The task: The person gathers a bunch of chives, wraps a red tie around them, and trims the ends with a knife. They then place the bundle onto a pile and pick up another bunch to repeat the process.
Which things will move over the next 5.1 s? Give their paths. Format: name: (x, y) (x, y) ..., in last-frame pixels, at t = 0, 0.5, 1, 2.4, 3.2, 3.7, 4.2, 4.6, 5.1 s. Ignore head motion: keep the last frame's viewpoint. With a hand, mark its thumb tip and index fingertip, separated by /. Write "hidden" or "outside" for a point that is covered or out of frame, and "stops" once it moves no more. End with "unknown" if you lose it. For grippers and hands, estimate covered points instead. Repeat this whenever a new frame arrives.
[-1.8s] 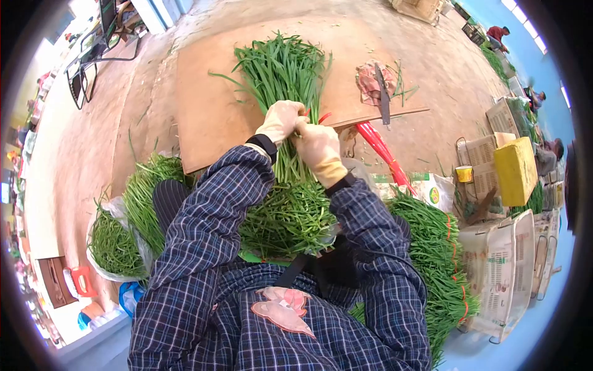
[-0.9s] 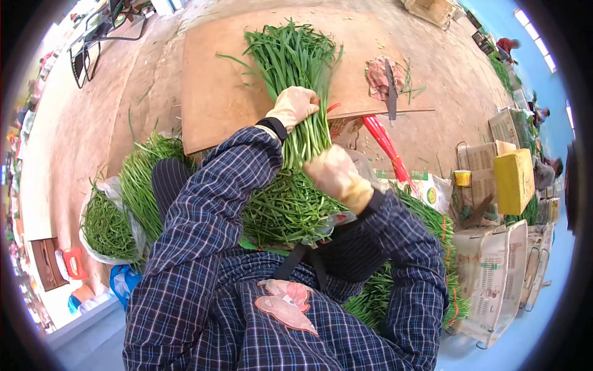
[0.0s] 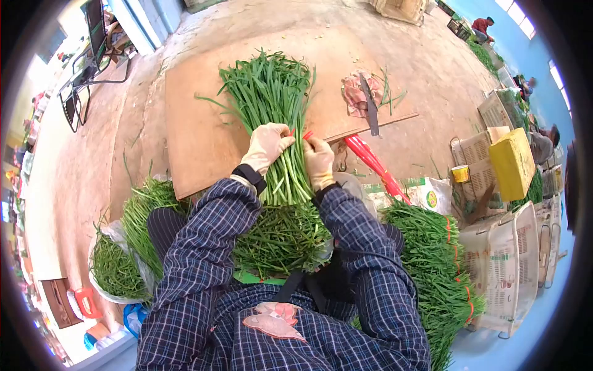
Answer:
bunch of green chives: (273, 113) (268, 111) (273, 111) (274, 110) (271, 111) (267, 114) (247, 91) (327, 53) (151, 143)
red tie: (305, 135) (292, 133) (307, 138) hidden (276, 142) (272, 145) (323, 91) (307, 10) (194, 147)
left hand: (291, 139)/(285, 134) (289, 137)/(284, 134) (294, 139)/(288, 134) (290, 136)/(287, 136) (280, 134)/(281, 133) (257, 134)/(255, 134) (367, 161)/(369, 145) (322, 267)/(342, 249) (143, 174)/(185, 124)
right hand: (303, 141)/(305, 137) (297, 139)/(296, 138) (319, 138)/(324, 128) (296, 135)/(297, 131) (286, 140)/(295, 140) (281, 138)/(291, 138) (313, 90)/(323, 92) outside (174, 117)/(191, 115)

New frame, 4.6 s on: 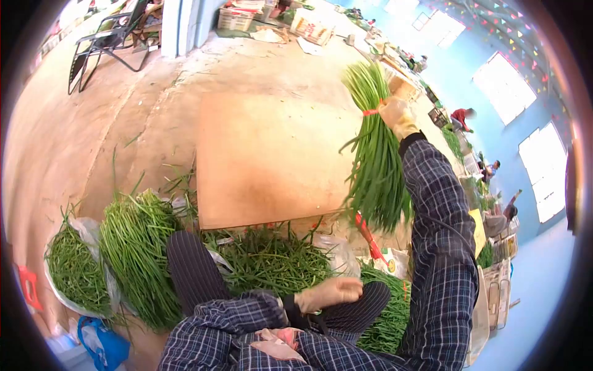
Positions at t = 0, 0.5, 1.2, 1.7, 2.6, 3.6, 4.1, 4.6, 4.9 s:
bunch of green chives: (377, 153) (253, 176) (245, 181) (264, 187) (248, 163) (258, 167) (254, 171) stops
red tie: (372, 112) (292, 198) (284, 196) (285, 207) (276, 183) hidden hidden hidden hidden
knife: (371, 187) (371, 187) (371, 187) (371, 187) (371, 187) (371, 187) (379, 182) (317, 197) (313, 194)
left hand: (356, 299)/(363, 288) (246, 204)/(284, 172) (256, 187)/(273, 172) (262, 189)/(281, 179) (276, 216)/(275, 176) (294, 203)/(310, 179) (302, 201)/(308, 171) (305, 198)/(305, 179) (304, 199)/(305, 180)
right hand: (381, 106)/(384, 109) (306, 170)/(309, 172) (323, 214)/(324, 174) (314, 194)/(308, 186) (306, 187)/(298, 186) (377, 197)/(387, 199) (376, 197)/(378, 197) (318, 228)/(329, 210) (315, 214)/(318, 205)

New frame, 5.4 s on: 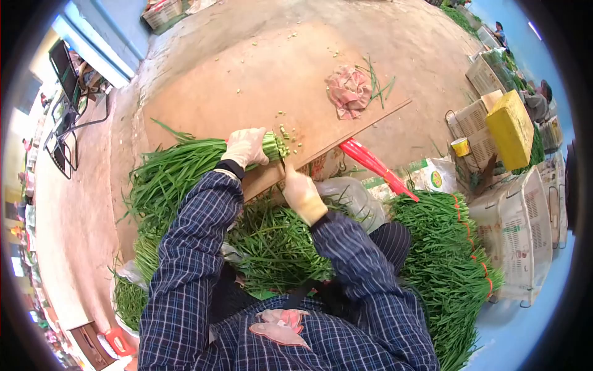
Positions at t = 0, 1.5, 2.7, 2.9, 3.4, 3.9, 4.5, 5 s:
bunch of green chives: (199, 162) (196, 142) (498, 292) (483, 324) (457, 296) hidden hidden hidden
red tie: hidden (189, 153) (487, 300) (506, 324) hidden hidden hidden hidden
knife: (281, 158) (282, 120) (304, 129) stops
bunch of green chives: hidden hidden hidden hidden hidden hidden (150, 269) (161, 264)
left hand: (264, 160)/(261, 138) (222, 130)/(228, 96) (518, 317)/(529, 268) (428, 343)/(459, 302) (314, 273)/(304, 234) (183, 323)/(176, 323) (158, 279)/(154, 288) (173, 263)/(158, 266)
right hand: (286, 174)/(286, 164) (268, 135)/(281, 125) (448, 320)/(484, 263) (486, 332)/(496, 318) (477, 300)/(479, 295) (475, 185)/(481, 168) (130, 266)/(137, 243) (165, 247)/(168, 243)

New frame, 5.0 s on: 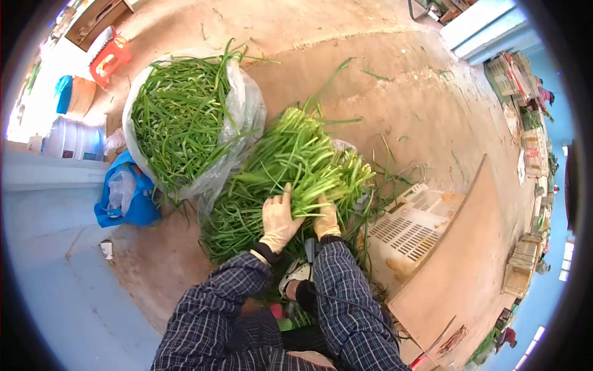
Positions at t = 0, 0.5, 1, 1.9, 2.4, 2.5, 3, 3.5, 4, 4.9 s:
bunch of green chives: (296, 197) (299, 198) (283, 212) (266, 223) (292, 336) (346, 366) (499, 309) (451, 317) (449, 308) (493, 338)
left hand: (302, 216)/(287, 184) (314, 208)/(301, 185) (290, 227)/(289, 181) (264, 229)/(266, 189) (307, 353)/(319, 308) outside/(421, 370) (465, 364)/(471, 368) (414, 329)/(436, 333) (441, 310)/(453, 307) (470, 356)/(484, 345)
right hand: (320, 192)/(319, 184) (315, 203)/(316, 187) (285, 206)/(290, 185) (256, 236)/(258, 202) (298, 287)/(296, 264) (370, 297)/(379, 280) (457, 328)/(471, 318) (426, 344)/(445, 334) (451, 316)/(442, 311) (472, 349)/(490, 330)

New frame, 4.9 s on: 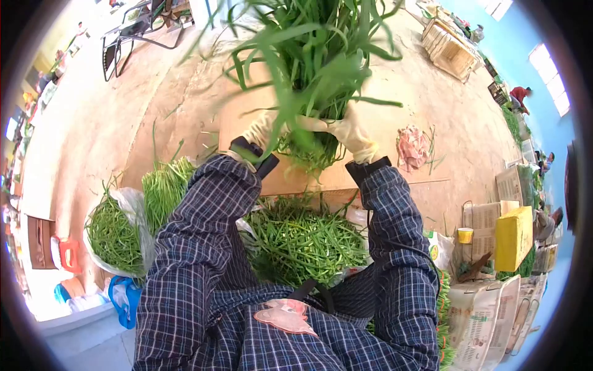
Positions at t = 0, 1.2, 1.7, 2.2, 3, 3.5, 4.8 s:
bunch of green chives: (310, 88) (298, 141) (293, 139) stops
left hand: (319, 126)/(323, 102) (274, 112)/(269, 115) (258, 178)/(249, 178) (259, 184)/(258, 185) (253, 184)/(250, 179) (255, 195)/(254, 190) (272, 208)/(274, 208)
right hand: (315, 123)/(324, 91) (313, 148)/(324, 149) (302, 174)/(309, 174) (317, 172)/(320, 169) (326, 161)/(321, 168) (330, 272)/(332, 270) (284, 221)/(291, 208)

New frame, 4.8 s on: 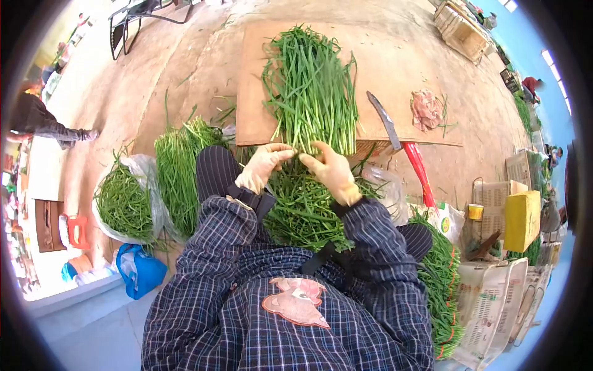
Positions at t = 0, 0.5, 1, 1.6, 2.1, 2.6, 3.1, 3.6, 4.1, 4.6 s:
knife: (385, 121) (385, 121) (385, 121) (382, 118) (406, 110) stops
bunch of green chives: (310, 93) (310, 93) (310, 93) (310, 93) (312, 94) (315, 94) (325, 73) (339, 37) (339, 26) (314, 70)
left hand: (292, 151)/(294, 152) (299, 138)/(301, 142) (296, 141)/(291, 140) (272, 101)/(257, 94) (283, 76)/(272, 85) (293, 77)/(280, 82) (329, 60)/(334, 67) (347, 50)/(351, 52) (356, 23)/(355, 23) (271, 45)/(279, 43)
right hand: (304, 163)/(310, 153) (297, 184)/(297, 185) (366, 129)/(371, 132) (394, 135)/(399, 131) (407, 119)/(415, 113) (370, 111)/(377, 116) (325, 69)/(320, 67) (337, 56)/(345, 32) (324, 48)/(321, 33) (414, 78)/(423, 59)

